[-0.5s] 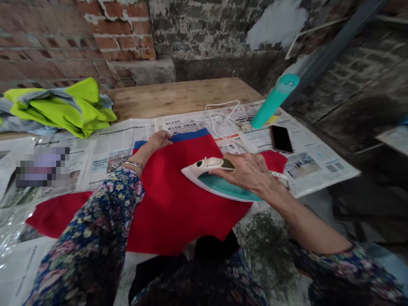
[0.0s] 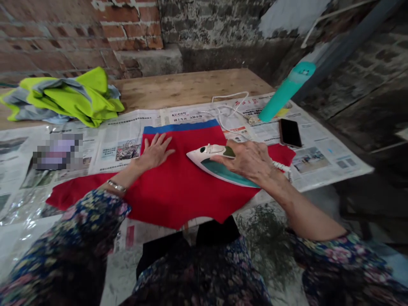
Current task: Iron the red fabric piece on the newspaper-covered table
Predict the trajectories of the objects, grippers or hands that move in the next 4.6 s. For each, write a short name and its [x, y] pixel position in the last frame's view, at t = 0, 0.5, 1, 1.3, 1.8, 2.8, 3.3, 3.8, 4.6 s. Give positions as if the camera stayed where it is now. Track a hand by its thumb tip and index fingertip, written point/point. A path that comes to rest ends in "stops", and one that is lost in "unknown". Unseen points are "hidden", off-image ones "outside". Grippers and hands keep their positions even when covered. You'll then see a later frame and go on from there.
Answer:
teal and white iron: [223, 166] [204, 182] [186, 174] [175, 155] [184, 170] [216, 182] [234, 176] [189, 204] [177, 202]
left hand: [169, 147]/[169, 137] [150, 197]/[141, 179] [132, 183]/[128, 175] [123, 184]/[120, 185] [139, 153]/[135, 148] [175, 216]/[174, 194] [185, 225]/[182, 198] [183, 232]/[183, 217] [177, 228]/[181, 215]
right hand: [209, 156]/[223, 148] [191, 174]/[202, 165] [171, 160]/[184, 154] [161, 142]/[173, 137] [169, 160]/[182, 152] [212, 172]/[213, 167] [223, 158]/[229, 153] [177, 189]/[181, 180] [163, 192]/[170, 180]

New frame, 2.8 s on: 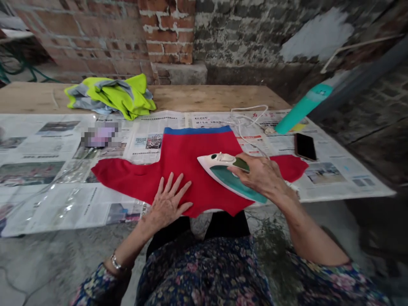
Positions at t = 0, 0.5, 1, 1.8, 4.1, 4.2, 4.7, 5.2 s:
teal and white iron: [232, 177] [248, 175] [206, 191] [197, 187] hidden [280, 148] [247, 153] [217, 138]
left hand: [188, 204]/[190, 184] [197, 213]/[198, 189] [195, 219]/[196, 206] [191, 213]/[195, 203] [190, 210]/[190, 204] [199, 206]/[195, 199] [232, 197]/[232, 179] [237, 202]/[234, 181]
right hand: [229, 167]/[231, 163] [241, 156]/[246, 154] [198, 175]/[201, 170] [186, 175]/[192, 168] unknown

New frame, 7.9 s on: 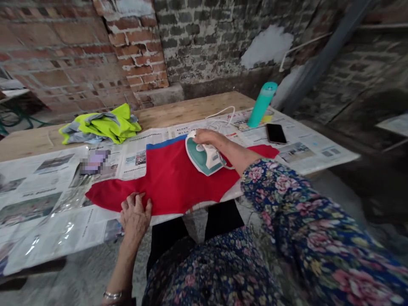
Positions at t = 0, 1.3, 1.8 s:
teal and white iron: [204, 154] [207, 151] [180, 138]
left hand: [146, 200]/[144, 195] [210, 144]/[208, 144] [182, 129]/[182, 128]
right hand: [194, 143]/[194, 143] [219, 179]/[213, 169] [217, 177]/[213, 166]

